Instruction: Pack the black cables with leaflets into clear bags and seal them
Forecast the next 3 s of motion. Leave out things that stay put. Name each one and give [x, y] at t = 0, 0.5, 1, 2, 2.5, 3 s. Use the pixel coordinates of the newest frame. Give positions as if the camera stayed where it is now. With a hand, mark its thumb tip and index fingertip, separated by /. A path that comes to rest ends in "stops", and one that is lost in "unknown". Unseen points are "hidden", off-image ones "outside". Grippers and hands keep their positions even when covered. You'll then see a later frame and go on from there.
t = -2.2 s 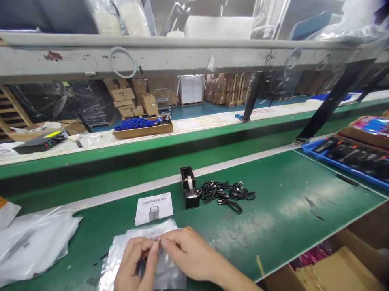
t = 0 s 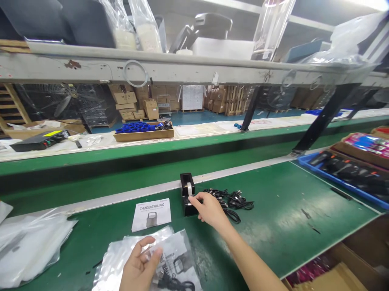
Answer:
white Thunder Trail Pro leaflet: [176, 265] [173, 263] [163, 266] hidden hidden hidden
clear plastic bag: [175, 263] [172, 260] [163, 262] hidden hidden hidden
coiled black cable: [176, 284] [171, 276] [163, 266] hidden hidden hidden
white Thunder Trail Pro leaflet: [151, 214] [151, 214] [151, 214] [151, 214] [149, 215] [175, 272]
left hand: [162, 244]/[154, 239] [158, 242]/[148, 233] [159, 246]/[146, 237] unknown
right hand: [191, 197]/[193, 203] [190, 210]/[190, 217] [170, 257]/[177, 266] [156, 226]/[153, 212] [163, 218]/[157, 222] [194, 252]/[196, 252]

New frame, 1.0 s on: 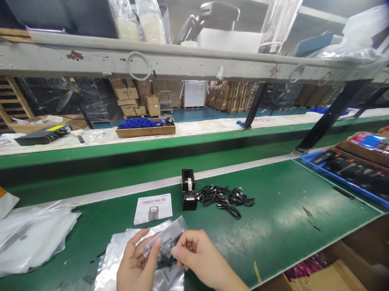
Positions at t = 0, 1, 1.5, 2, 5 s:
white Thunder Trail Pro leaflet: [153, 209] [153, 209] [150, 210] [176, 264] hidden
bunch of black cables: [226, 198] [226, 198] [226, 198] [226, 198] [235, 195]
right hand: [173, 249]/[179, 257] [158, 219]/[155, 206] [165, 212]/[159, 215] [196, 245]/[197, 245] [204, 197]/[205, 188]

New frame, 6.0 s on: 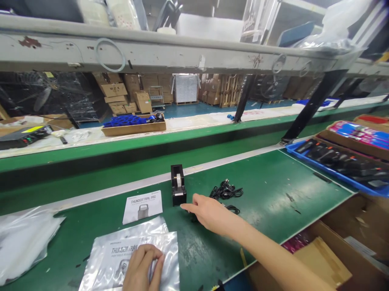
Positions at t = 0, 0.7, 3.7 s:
white Thunder Trail Pro leaflet: hidden [126, 261] [156, 250]
clear plastic bag: hidden [134, 264] [155, 249]
coiled black cable: [196, 217] [170, 257] [153, 260]
right hand: [197, 213]/[184, 208] [184, 259]/[181, 250] [181, 187]/[182, 193]

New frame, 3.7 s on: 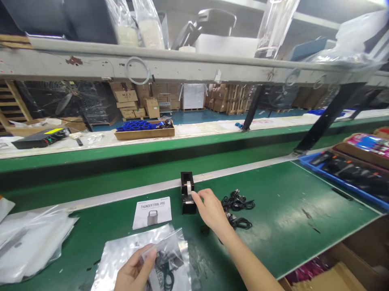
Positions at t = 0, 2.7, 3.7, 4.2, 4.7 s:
white Thunder Trail Pro leaflet: [152, 213] [151, 217] [140, 233] [201, 246] [207, 251]
clear plastic bag: [122, 259] [122, 259] [122, 259] [122, 259] [139, 268]
left hand: [153, 248]/[153, 245] outside/[144, 265] [126, 230]/[128, 225] [155, 259]/[152, 253] [165, 255]/[166, 266]
right hand: [193, 195]/[194, 201] [160, 225]/[155, 215] [157, 239]/[149, 240] [212, 240]/[207, 238] [219, 244]/[213, 241]

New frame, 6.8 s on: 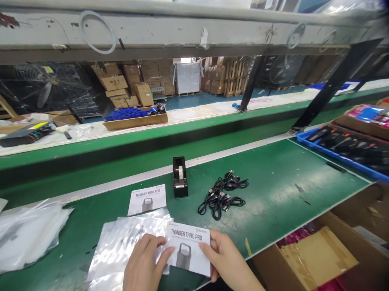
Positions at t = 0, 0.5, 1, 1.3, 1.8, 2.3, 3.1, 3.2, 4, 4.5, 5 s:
white Thunder Trail Pro leaflet: [187, 248] [165, 244] [166, 240] [168, 236] [153, 237] [142, 237] [136, 236] [137, 235] [139, 242] [105, 276] outside
clear plastic bag: [131, 252] [132, 251] [136, 244] [136, 242] [135, 245] [139, 241] [138, 242] [138, 242] [136, 249] outside outside
coiled black cable: hidden hidden hidden hidden hidden [206, 204] [191, 216] [192, 218] [157, 238] [92, 284] outside
left hand: [168, 245]/[166, 246] [165, 243]/[165, 250] [157, 240]/[157, 241] [161, 240]/[161, 241] unknown
right hand: [198, 244]/[196, 247] [178, 247]/[182, 251] [182, 239]/[186, 241] [181, 234]/[187, 238] [171, 245]/[174, 244] [177, 219]/[174, 222] [193, 219]/[191, 210] [194, 220]/[192, 215] [169, 237]/[164, 236] [82, 270]/[99, 254] [150, 281]/[158, 272]

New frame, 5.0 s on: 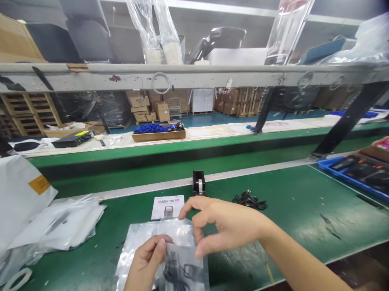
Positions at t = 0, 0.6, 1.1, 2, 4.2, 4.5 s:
white Thunder Trail Pro leaflet: [181, 268] [191, 252] [193, 249] [192, 245] hidden hidden
clear plastic bag: [180, 260] [190, 248] [193, 247] [191, 245] hidden hidden
coiled black cable: [174, 277] [189, 258] [190, 255] [189, 255] hidden hidden
left hand: [166, 238]/[171, 242] [174, 235]/[173, 234] [178, 231]/[180, 231] [182, 231]/[180, 236] unknown
right hand: [198, 254]/[203, 250] [194, 215]/[189, 227] [201, 223]/[192, 226] [202, 187]/[201, 194] [172, 215]/[171, 209] [175, 215]/[171, 210]

